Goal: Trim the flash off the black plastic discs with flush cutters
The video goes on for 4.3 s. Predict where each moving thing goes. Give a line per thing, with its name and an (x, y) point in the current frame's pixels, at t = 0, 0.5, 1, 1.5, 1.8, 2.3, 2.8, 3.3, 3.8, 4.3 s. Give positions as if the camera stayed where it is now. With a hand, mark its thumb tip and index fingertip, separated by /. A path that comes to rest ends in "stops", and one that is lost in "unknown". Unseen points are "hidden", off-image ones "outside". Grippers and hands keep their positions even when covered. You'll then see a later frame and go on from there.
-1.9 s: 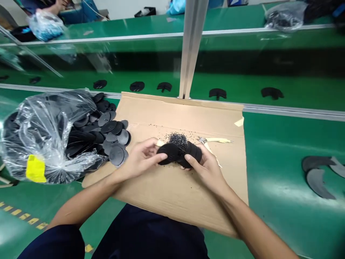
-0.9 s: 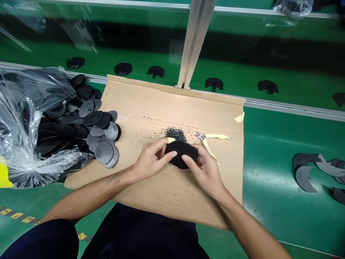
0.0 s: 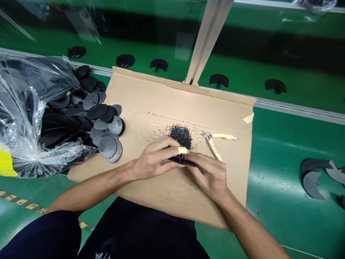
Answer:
yellow-handled flush cutters: (213, 140) (213, 140) (213, 140) (213, 140) (213, 140) (213, 140) (213, 138) (196, 158) stops
black plastic disc assembly: (183, 161) (181, 161) (182, 161) (180, 163) (181, 162) (181, 165) (174, 150) (176, 155) stops
left hand: (185, 161)/(190, 149) (182, 155)/(190, 141) (183, 159)/(192, 142) (184, 164)/(190, 155) (183, 164)/(189, 156) (185, 169)/(191, 157) (179, 152)/(181, 145) (182, 160)/(186, 150) (181, 160)/(187, 150) (183, 163)/(186, 153)
right hand: (187, 161)/(180, 155) (181, 160)/(195, 171) (183, 160)/(186, 168) (185, 164)/(178, 157) (185, 165)/(177, 158) (186, 166)/(178, 161) (212, 142)/(211, 132) (192, 162)/(190, 148) (192, 162)/(191, 148) (194, 162)/(190, 151)

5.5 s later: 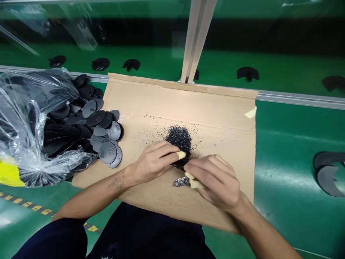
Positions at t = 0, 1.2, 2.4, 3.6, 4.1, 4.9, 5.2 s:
yellow-handled flush cutters: (189, 181) (196, 160) (197, 163) hidden (220, 136) stops
black plastic disc assembly: (181, 163) (177, 163) (179, 164) hidden (172, 137) (131, 57) (131, 57)
black crescent plastic piece: (131, 65) (131, 65) (131, 65) (131, 65) (131, 65) (117, 59) (141, 56)
left hand: (176, 158)/(184, 155) (173, 156)/(183, 153) (177, 163)/(184, 156) (190, 156)/(195, 146) (170, 127)/(172, 128) (120, 55)/(114, 50) (134, 67)/(134, 63)
right hand: (191, 171)/(182, 165) (197, 153)/(193, 148) (198, 156)/(191, 152) unknown

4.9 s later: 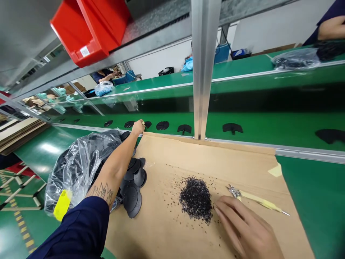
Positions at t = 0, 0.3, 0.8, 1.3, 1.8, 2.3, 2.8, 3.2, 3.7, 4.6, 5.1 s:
black crescent plastic piece: (147, 124) (163, 127) (206, 216) (207, 211) (213, 211) (203, 217) (203, 219) (201, 224) (194, 225) (193, 234) (193, 234)
black plastic disc: hidden hidden (137, 176) (151, 170) (199, 214) (193, 207) (195, 214) (194, 221) (189, 223) (187, 231) (187, 231)
left hand: (149, 122)/(146, 120) (157, 132)/(157, 130) (138, 174)/(141, 175) (141, 175)/(145, 169) (196, 219)/(196, 203) (188, 207)/(188, 194) (189, 215)/(192, 199) (193, 225)/(195, 210) (192, 225)/(195, 214) (193, 234)/(196, 221) (196, 246)/(201, 224)
right hand: (226, 211)/(214, 205) (214, 210)/(207, 197) (204, 224)/(194, 204) (202, 215)/(196, 200) (204, 216)/(203, 206) (198, 218)/(196, 206) (199, 215)/(202, 216) (199, 223)/(197, 220) (202, 226)/(193, 220) (198, 231)/(190, 225) (199, 234)/(190, 226)

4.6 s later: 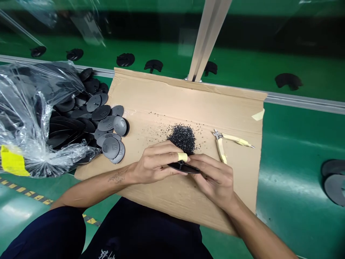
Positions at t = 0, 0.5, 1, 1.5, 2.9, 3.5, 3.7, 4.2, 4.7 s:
yellow-handled flush cutters: (222, 137) (222, 137) (222, 137) (222, 137) (201, 156) (199, 158) (198, 159) (197, 156) (196, 170)
black crescent plastic piece: (184, 168) (185, 168) (184, 165) (181, 166) (177, 152) (176, 154) (175, 155) (175, 156) (178, 159)
black plastic disc: (181, 167) (181, 167) (179, 165) (178, 166) (175, 151) (173, 153) (173, 154) (174, 156) (176, 159)
left hand: (187, 169)/(191, 159) (190, 177)/(197, 161) (186, 181)/(192, 159) (180, 161)/(188, 161) (183, 158)/(184, 149) (183, 160)/(184, 151) (183, 160)/(184, 152) (183, 159)/(188, 152) (182, 164)/(181, 158)
right hand: (189, 166)/(183, 162) (191, 168)/(183, 163) (191, 166)/(184, 161) (192, 167)/(189, 166) (198, 161)/(195, 148) (196, 161)/(195, 147) (197, 161)/(196, 150) (196, 156)/(197, 146) (194, 164)/(192, 159)

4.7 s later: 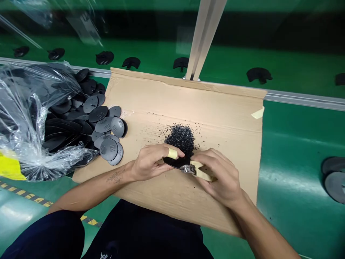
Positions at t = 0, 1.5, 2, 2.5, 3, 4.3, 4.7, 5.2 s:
yellow-handled flush cutters: (195, 170) (200, 161) (201, 163) (200, 157) (201, 159) (217, 137) stops
black crescent plastic piece: (177, 160) (184, 163) (185, 167) (186, 167) (185, 164) (182, 148) (184, 152) (186, 172)
black plastic disc: (175, 160) (180, 162) (181, 165) (181, 166) (181, 164) (175, 147) (178, 152) (181, 171)
left hand: (181, 165)/(180, 159) (175, 155)/(187, 154) (174, 156)/(187, 156) (175, 158)/(187, 156) (176, 158)/(190, 153) (179, 150)/(176, 144) (181, 154)/(179, 151) (186, 166)/(185, 167)
right hand: (193, 165)/(190, 160) (204, 153)/(198, 150) (202, 157)/(195, 154) (202, 153)/(199, 148) (202, 155)/(195, 149) (209, 140)/(215, 130) (203, 154)/(198, 140) (201, 163)/(190, 165)

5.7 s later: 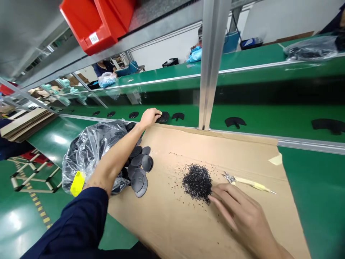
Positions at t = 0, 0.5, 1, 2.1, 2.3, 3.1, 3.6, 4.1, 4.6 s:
black crescent plastic piece: (151, 121) (148, 117) (186, 185) (208, 206) (210, 207) (196, 193) (200, 195) (199, 195) (197, 194)
black plastic disc: hidden hidden hidden (190, 188) (199, 192) (200, 197) stops
left hand: (160, 116)/(163, 116) (153, 116)/(150, 114) (185, 172)/(193, 172) (188, 191)/(192, 173) (200, 192)/(202, 177) (200, 196)/(205, 179) (202, 198)/(207, 180) (200, 198)/(204, 180) (200, 195)/(203, 178)
right hand: (216, 196)/(211, 194) (220, 192)/(214, 191) (202, 196)/(204, 174) (201, 201)/(202, 185) (203, 202)/(203, 189) (202, 194)/(205, 198) stops

